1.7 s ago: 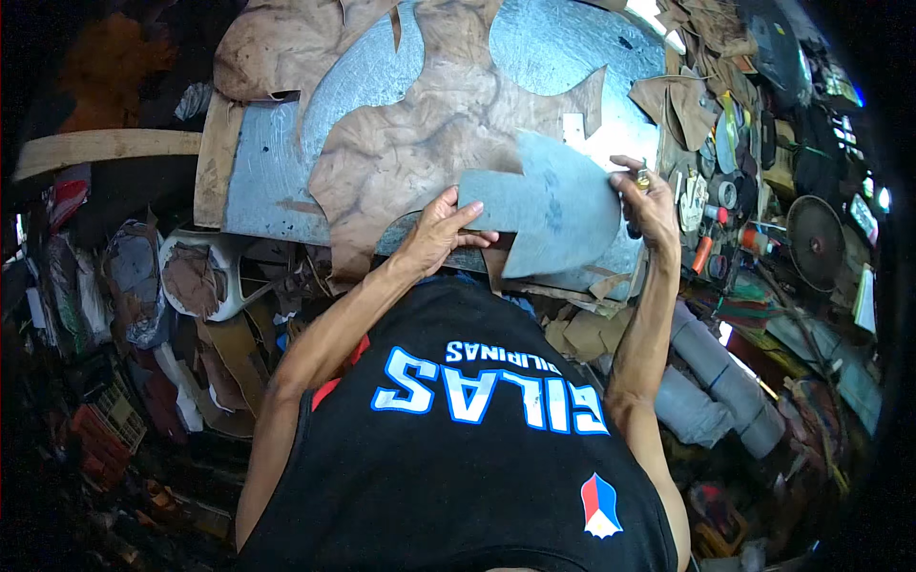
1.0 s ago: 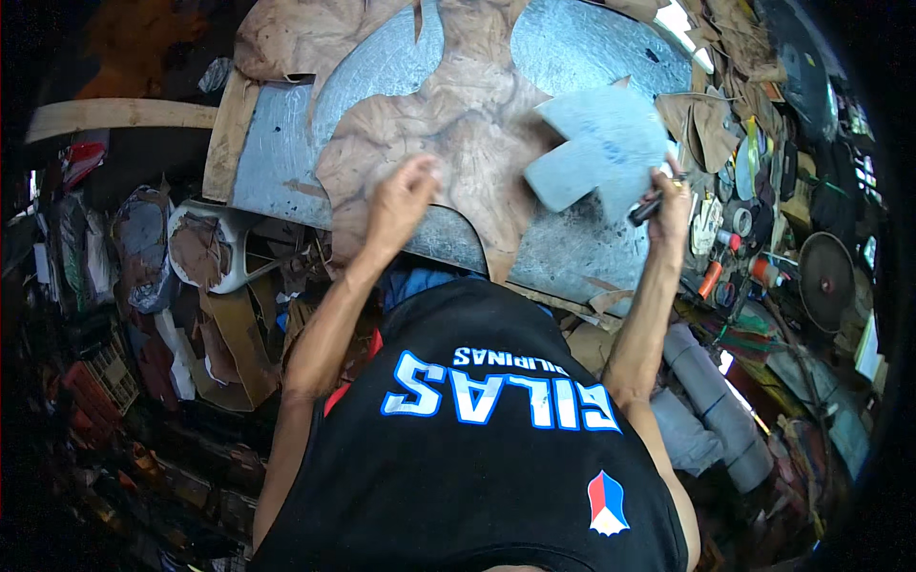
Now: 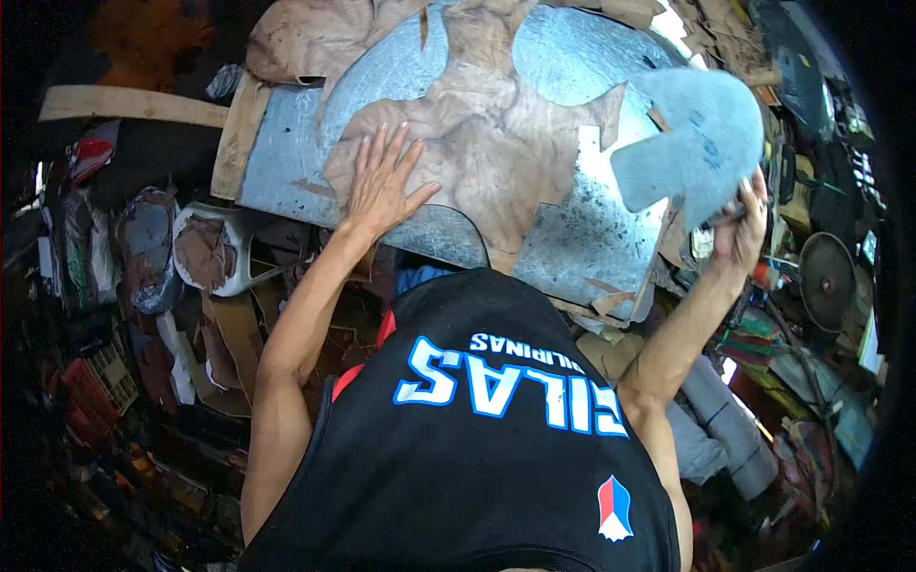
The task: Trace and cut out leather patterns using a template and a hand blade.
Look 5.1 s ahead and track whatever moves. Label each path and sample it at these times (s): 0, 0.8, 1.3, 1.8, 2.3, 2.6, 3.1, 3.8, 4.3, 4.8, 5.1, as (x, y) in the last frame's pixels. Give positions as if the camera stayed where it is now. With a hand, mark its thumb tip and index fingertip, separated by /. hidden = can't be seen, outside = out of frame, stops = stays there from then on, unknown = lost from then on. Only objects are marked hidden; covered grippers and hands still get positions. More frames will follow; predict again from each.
blue-gray shoe pattern template: (697, 143) (709, 218) (723, 212) (662, 199) (628, 131) (599, 120) (525, 147) (520, 147) (528, 167) (547, 184) (513, 151)
hand blade with dark handle and brass collar: (730, 213) (661, 302) (655, 285) (683, 254) (675, 194) (652, 186) (598, 207) (575, 199) (594, 202) (610, 229) (582, 182)
left hand: (435, 187)/(422, 140) (371, 226)/(345, 179) (360, 230)/(345, 190) (360, 233)/(342, 192) (365, 234)/(344, 194) (364, 237)/(342, 194) (404, 202)/(383, 158) (458, 185)/(458, 128) (477, 250)/(474, 197) (489, 258)/(492, 207) (461, 234)/(453, 180)
right hand: (743, 186)/(750, 164) (687, 287)/(688, 288) (684, 270)/(688, 273) (695, 228)/(707, 205) (684, 158)/(688, 138) (659, 146)/(665, 125) (589, 193)/(589, 179) (564, 199)/(569, 173) (584, 186)/(583, 167) (608, 195)/(601, 182) (570, 150)/(564, 138)

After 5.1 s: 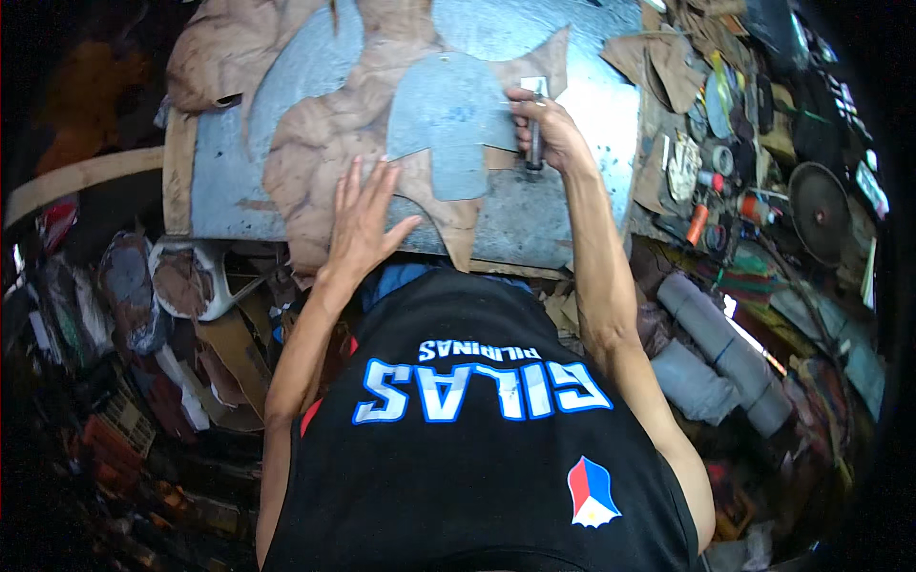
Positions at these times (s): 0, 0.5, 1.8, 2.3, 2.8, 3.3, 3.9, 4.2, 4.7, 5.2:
blue-gray shoe pattern template: (452, 120) (454, 123) (512, 179) (496, 148) (459, 118) (458, 115) (452, 123) (451, 126) (488, 149) (467, 128)
hand blade with dark handle and brass collar: (535, 139) (542, 177) (580, 252) (577, 222) (547, 190) (539, 184) (537, 184) (536, 188) (571, 214) (557, 200)
left hand: (413, 218)/(393, 165) (411, 217)/(391, 165) (466, 267)/(460, 207) (450, 241)/(442, 183) (418, 203)/(395, 149) (406, 198)/(382, 144) (403, 216)/(382, 163) (404, 219)/(381, 168) (442, 244)/(421, 186) (422, 220)/(396, 163)
right hand: (516, 108)/(509, 95) (529, 177)/(528, 155) (566, 237)/(571, 219) (559, 210)/(564, 191) (529, 182)/(533, 161) (524, 181)/(526, 161) (522, 185)/(521, 162) (520, 188)/(520, 164) (553, 202)/(554, 187) (538, 189)/(537, 174)

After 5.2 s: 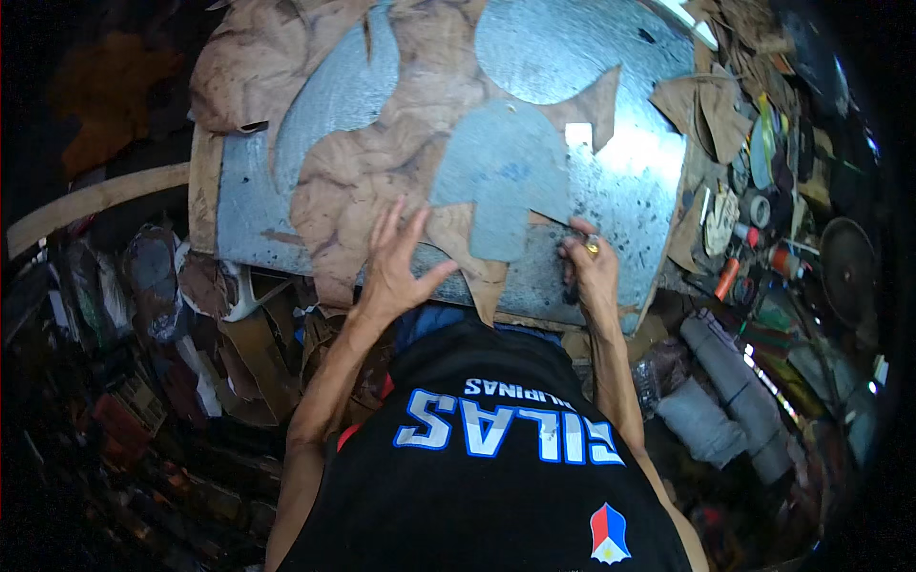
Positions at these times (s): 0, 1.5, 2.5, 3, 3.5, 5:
hand blade with dark handle and brass collar: (588, 253) (575, 236) (567, 242) stops
left hand: (449, 267)/(425, 207) (418, 241)/(399, 201) (421, 248)/(402, 204) (418, 248)/(399, 202) (421, 252)/(400, 209) (420, 243)/(401, 202)
right hand: (570, 241)/(570, 223) (557, 235)/(555, 210) (555, 242)/(555, 215) stops

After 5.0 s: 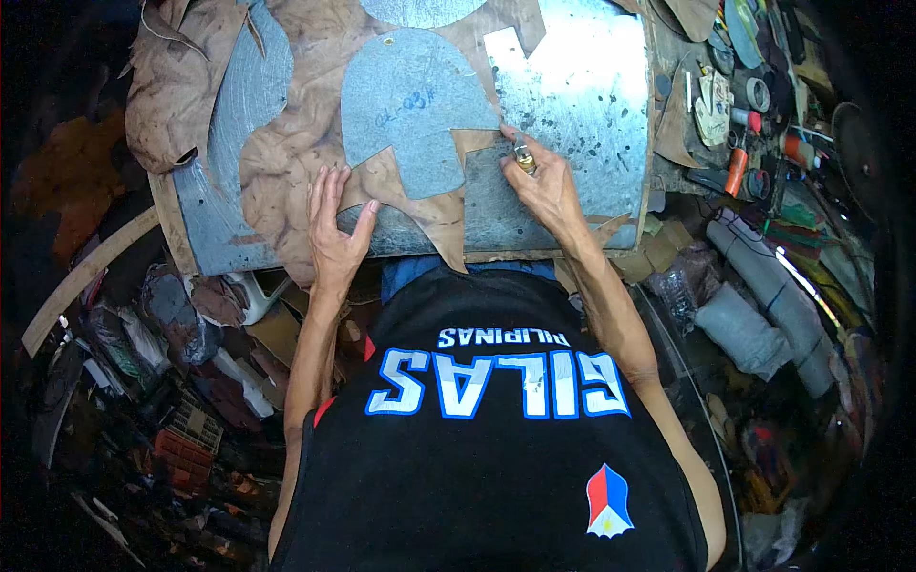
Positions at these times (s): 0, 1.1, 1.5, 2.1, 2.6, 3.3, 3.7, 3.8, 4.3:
hand blade with dark handle and brass collar: (524, 157) (455, 164) (382, 161) (371, 159) (370, 158) (412, 136) (417, 133) (415, 137) (417, 163)
left hand: (372, 204)/(341, 170) (356, 129)/(357, 106) (364, 139)/(369, 101) (366, 133)/(374, 98) (370, 140)/(382, 102) (369, 144)/(384, 121) stops
right hand: (509, 162)/(506, 129) (464, 174)/(446, 142) (404, 162)/(379, 153) (399, 160)/(374, 152) (404, 154)/(375, 149) (435, 128)/(420, 127) (445, 134)/(429, 123) (445, 144)/(430, 129) (423, 175)/(424, 150)

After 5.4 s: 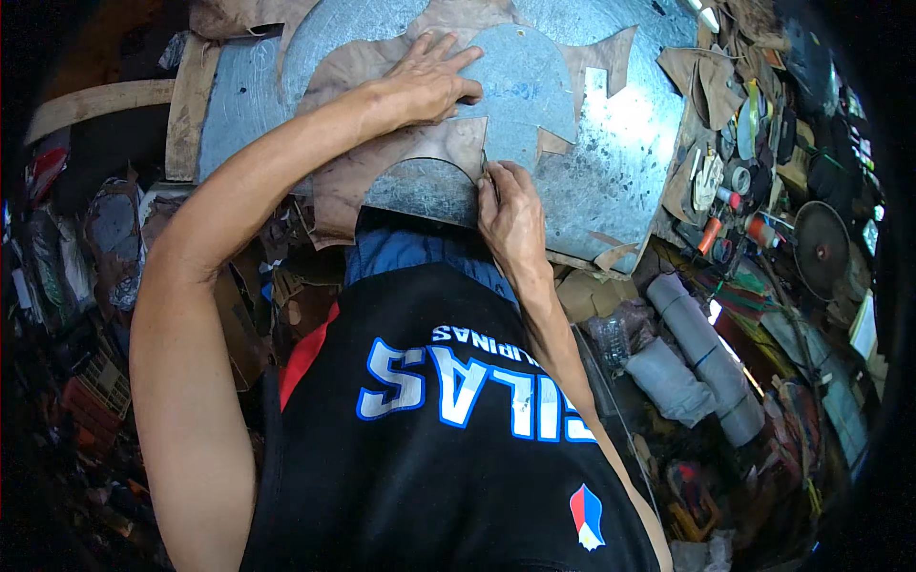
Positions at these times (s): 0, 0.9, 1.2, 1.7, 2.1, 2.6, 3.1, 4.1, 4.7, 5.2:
hand blade with dark handle and brass collar: (487, 176) (501, 195) (502, 190) (521, 182) (533, 179) (539, 173) (539, 170) (538, 129) (553, 124) (562, 141)
right hand: (489, 182)/(494, 165) (503, 200)/(499, 181) (508, 197)/(500, 178) (534, 190)/(522, 175) (550, 185)/(537, 173) (561, 174)/(545, 165) (566, 166)/(546, 161) (553, 129)/(540, 129) (569, 122)/(555, 117) (578, 149)/(571, 137)

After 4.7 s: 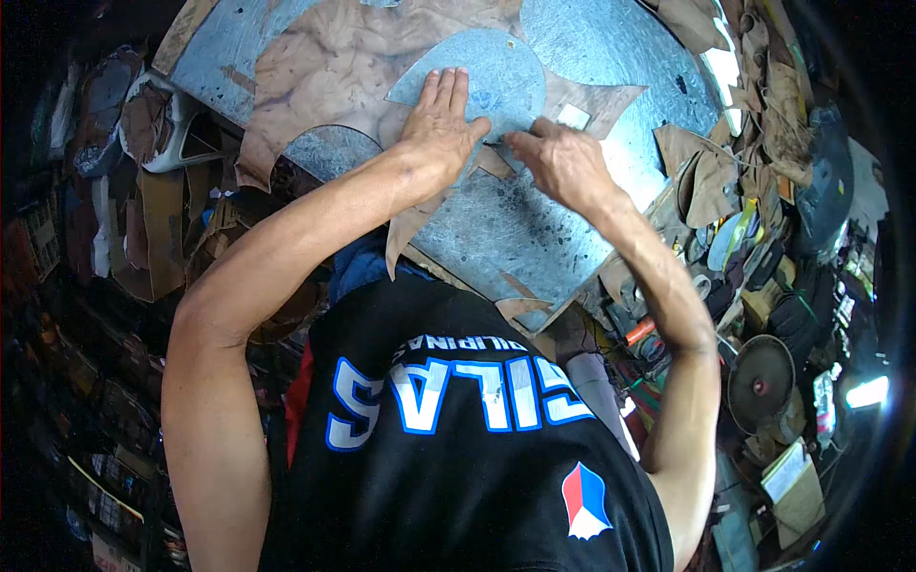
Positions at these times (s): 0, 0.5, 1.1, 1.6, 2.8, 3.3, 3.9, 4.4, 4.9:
hand blade with dark handle and brass collar: (508, 146) (511, 168) (523, 199) (497, 317) (384, 273) (526, 221) (413, 84) (407, 87) (405, 84)
small tan leather offcut: (492, 162) (492, 162) (496, 163) (476, 283) hidden hidden hidden hidden hidden
left hand: (445, 158)/(472, 116) (474, 156)/(476, 119) (462, 136)/(475, 120) (456, 133)/(475, 115) (467, 96)/(484, 93) (460, 111)/(469, 102) (480, 137)/(477, 119) stops
right hand: (525, 150)/(513, 141) (525, 181)/(523, 167) (523, 213)/(514, 179) (490, 327)/(494, 295) (362, 283)/(365, 269) (489, 216)/(501, 203) (432, 79)/(413, 70) (424, 84)/(407, 78) (422, 86)/(403, 81)

